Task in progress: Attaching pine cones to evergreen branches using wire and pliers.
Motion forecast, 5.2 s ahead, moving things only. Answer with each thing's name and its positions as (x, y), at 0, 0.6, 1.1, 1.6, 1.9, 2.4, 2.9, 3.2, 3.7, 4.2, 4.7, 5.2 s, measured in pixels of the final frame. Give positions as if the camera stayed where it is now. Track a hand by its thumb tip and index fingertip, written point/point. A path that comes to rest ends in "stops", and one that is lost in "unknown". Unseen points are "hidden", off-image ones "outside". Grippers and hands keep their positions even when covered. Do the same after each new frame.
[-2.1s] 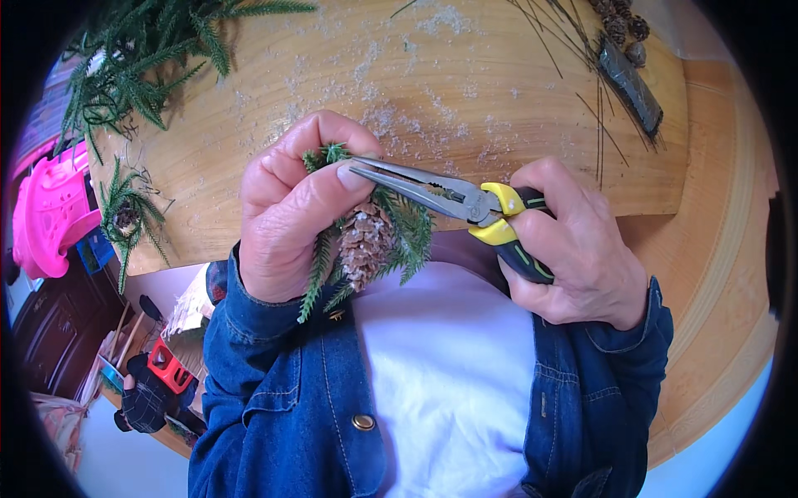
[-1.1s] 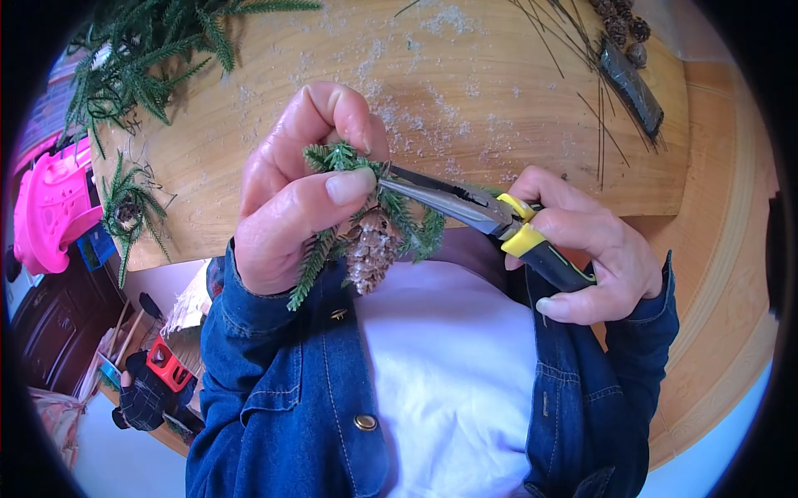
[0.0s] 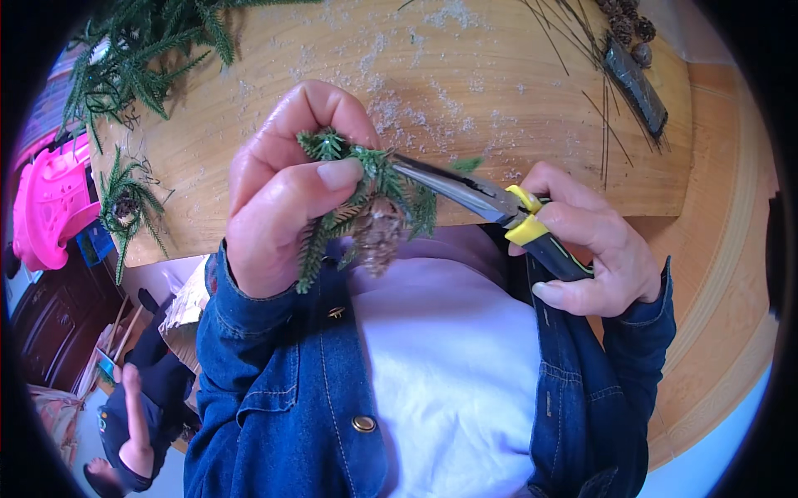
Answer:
yellow and black needle-nose pliers: (514, 212) (509, 216) (552, 170) (517, 61) stops
evergreen ring with pine cone attached: (368, 203) (374, 215) (378, 185) (302, 197) (92, 255) (122, 175) (104, 190) (76, 296) hidden hidden hidden hidden
evergreen ring with pine cone attached: (126, 207) (126, 207) (126, 207) (126, 207) (126, 207) (135, 189) (116, 190) (89, 275) hidden hidden hidden hidden
left hand: (346, 161)/(357, 133) (347, 178)/(378, 163) (328, 186)/(345, 131) (254, 231)/(275, 142) (75, 331)/(58, 284) (121, 190)/(108, 168) (116, 209)/(109, 198) (88, 301)/(84, 286) (185, 347)/(182, 349) (138, 214)/(137, 181) (464, 230)/(482, 213) outside
right hand: (550, 296)/(528, 250) (544, 286)/(520, 249) (565, 272)/(552, 224) (549, 129)/(556, 101) (552, 129)/(557, 102) (549, 136)/(558, 103) (550, 135)/(559, 105) (544, 134)/(553, 101) (556, 127)/(566, 97) (571, 125)/(588, 89) (597, 39)/(597, 36) (586, 29)/(597, 32)

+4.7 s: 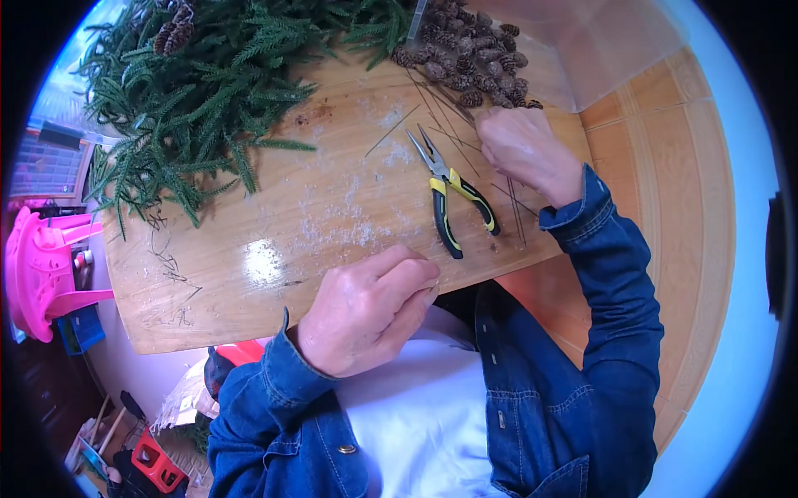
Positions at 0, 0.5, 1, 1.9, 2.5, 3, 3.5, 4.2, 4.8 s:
thin piece of wire: hidden (457, 140) (440, 128) (452, 136) (506, 151) (527, 173) (427, 239) (398, 240) (415, 239)
small brown pine cone: (470, 98) (470, 98) (470, 98) (470, 98) (461, 95) (451, 94) (399, 216) (376, 238) (402, 231)
left hand: (420, 294)/(428, 281) (401, 138)/(391, 142) (405, 104)/(391, 121) (412, 117)/(404, 127) (462, 98)/(462, 85) (449, 99)/(445, 86) (400, 240)/(393, 201) (372, 257)/(359, 222) (400, 251)/(389, 222)
right hand: (491, 137)/(492, 134) (480, 137)/(488, 135) (481, 146)/(486, 143) (472, 148)/(479, 132) (537, 165)/(533, 164) (542, 182)/(539, 181) (443, 252)/(447, 245) (416, 254)/(416, 246) (429, 251)/(416, 214)

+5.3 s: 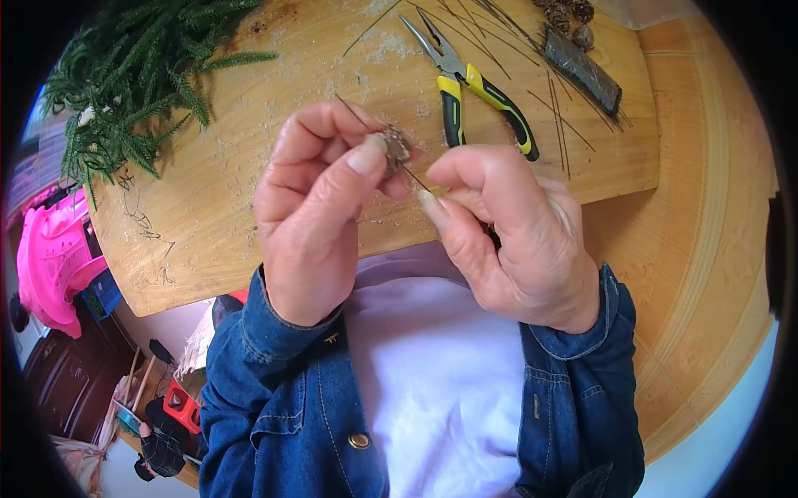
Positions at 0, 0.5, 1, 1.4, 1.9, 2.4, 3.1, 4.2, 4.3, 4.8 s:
thin piece of wire: (414, 177) (405, 186) (434, 190) (447, 197) (459, 209) (482, 241) (493, 247) hidden hidden (460, 227)
small brown pine cone: (390, 149) (388, 153) (406, 179) (429, 184) (440, 201) (453, 235) (467, 234) (448, 226) stops
left hand: (354, 151)/(367, 120) (339, 143)/(362, 111) (364, 156)/(395, 131) (396, 167)/(410, 146) (439, 209)/(433, 186) (462, 253)/(449, 233) (474, 255)/(459, 233) (453, 246)/(456, 196) (442, 240)/(441, 196) (435, 243)/(437, 202)
right hand: (437, 198)/(434, 164) (418, 212)/(422, 196) (472, 208)/(469, 192) (490, 224)/(490, 212) (512, 222)/(507, 215) (520, 198)/(530, 210) (483, 185)/(496, 206) (466, 161)/(482, 185) (469, 160)/(481, 182) (470, 158)/(486, 186)

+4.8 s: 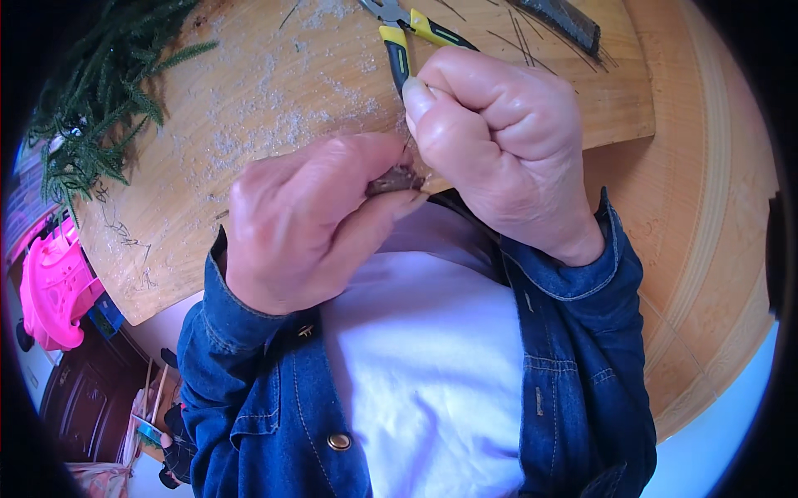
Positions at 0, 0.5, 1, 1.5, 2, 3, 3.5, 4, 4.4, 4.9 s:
thin piece of wire: (418, 184) (417, 180) (419, 204) (382, 153) (398, 147) (376, 126) hidden hidden hidden (375, 130)
small brown pine cone: (395, 182) (398, 172) (389, 185) (363, 181) (378, 184) (353, 156) (338, 185) (350, 193) (350, 186) (347, 169)
left hand: (396, 208)/(391, 160) (407, 196)/(392, 150) (400, 215)/(377, 164) (377, 191)/(371, 155) (365, 181)/(390, 167) (350, 167)/(382, 159) (338, 199)/(377, 186) (356, 209)/(378, 193) (361, 206)/(374, 178) (347, 179)/(352, 126)
right hand: (414, 100)/(441, 131) (409, 93)/(416, 125) (408, 110)/(415, 137) (410, 113)/(410, 128) (432, 153)/(443, 169) (375, 170)/(368, 151) (379, 202)/(371, 180) (380, 205)/(387, 181) (386, 196)/(407, 181) (373, 145)/(416, 151)

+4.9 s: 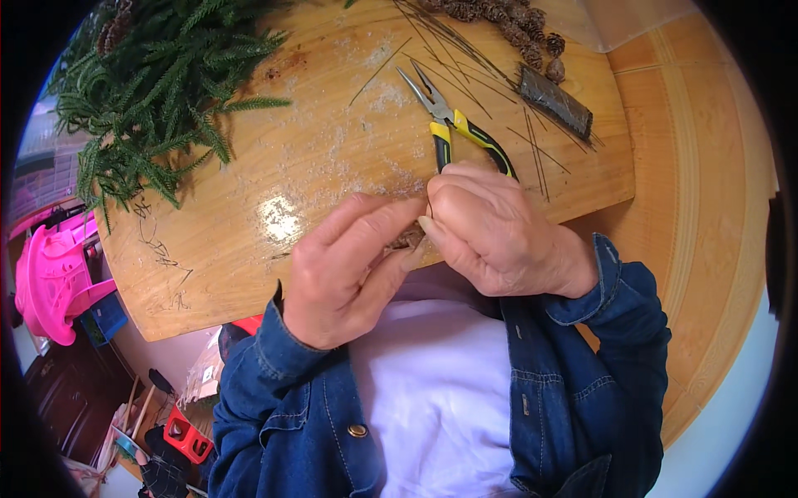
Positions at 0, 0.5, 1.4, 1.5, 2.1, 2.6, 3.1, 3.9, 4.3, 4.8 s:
thin piece of wire: (429, 209) (437, 198) (452, 178) (449, 168) (434, 182) (415, 183) (426, 177) (447, 132) (473, 141) (453, 153)
small brown pine cone: (407, 235) (391, 242) (412, 197) (431, 201) (445, 206) (428, 205) (443, 201) (433, 175) (437, 166) (442, 192)
plain evergreen sprig ring: hidden hidden hidden hidden (229, 89) (240, 121) (241, 99) (359, 171) (361, 181) (369, 178)
left hand: (404, 242)/(413, 204) (410, 254)/(409, 231) (355, 220)/(350, 162) (264, 172)/(249, 121) (225, 132)/(224, 117) (208, 156)/(209, 137) (278, 135)/(266, 121) (308, 209)/(334, 147) (333, 182)/(323, 139) (298, 181)/(323, 152)
right hand: (427, 220)/(457, 227) (421, 230)/(446, 230) (421, 201)/(407, 174) (431, 215)/(414, 192) (436, 220)/(426, 197) (420, 221)/(411, 201) (433, 215)/(425, 192) (450, 184)/(420, 148) (440, 188)/(415, 149) (456, 204)/(425, 174)

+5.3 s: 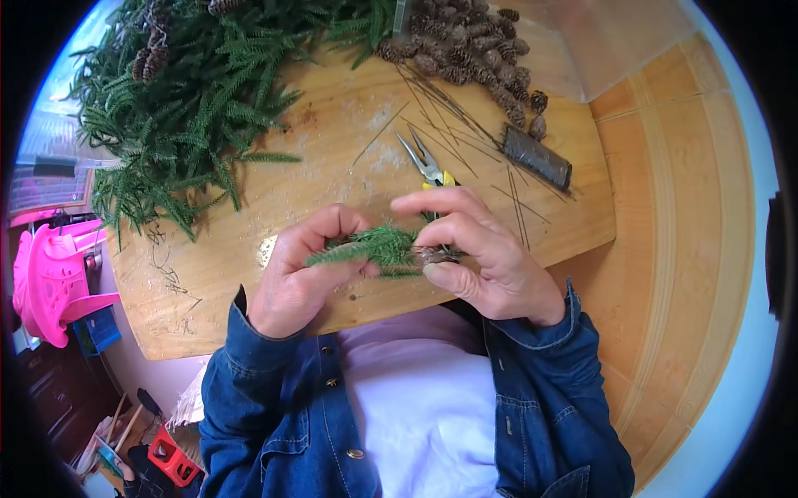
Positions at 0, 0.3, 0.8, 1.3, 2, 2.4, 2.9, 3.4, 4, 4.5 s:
thin piece of wire: (434, 248) (441, 291) (415, 317) (409, 269) (444, 239) (469, 194) (412, 241) (359, 285) (388, 247) (391, 253)
small brown pine cone: (435, 256) (433, 283) (412, 294) (424, 280) (451, 256) (453, 226) (475, 221) (384, 295) (408, 272) (405, 273)
plain evergreen sprig ring: (380, 249) (378, 233) (377, 236) (374, 231) (383, 240) (400, 248) (393, 242) (381, 240) (376, 239) (378, 248)
left hand: (363, 251)/(375, 239) (357, 242)/(364, 223) (364, 261)/(368, 231) (369, 255)/(357, 241) (368, 264)/(354, 234) (377, 265)/(359, 218) (362, 245)/(353, 233) (364, 249)/(353, 240) (343, 248)/(336, 220) (363, 280)/(346, 249)
right hand: (431, 272)/(430, 246) (427, 298)/(428, 269) (418, 305)/(415, 281) (416, 296)/(421, 264) (433, 264)/(436, 232) (460, 221)/(436, 209) (481, 233)/(461, 208) (380, 310)/(380, 282) (403, 282)/(406, 257) (399, 284)/(403, 258)

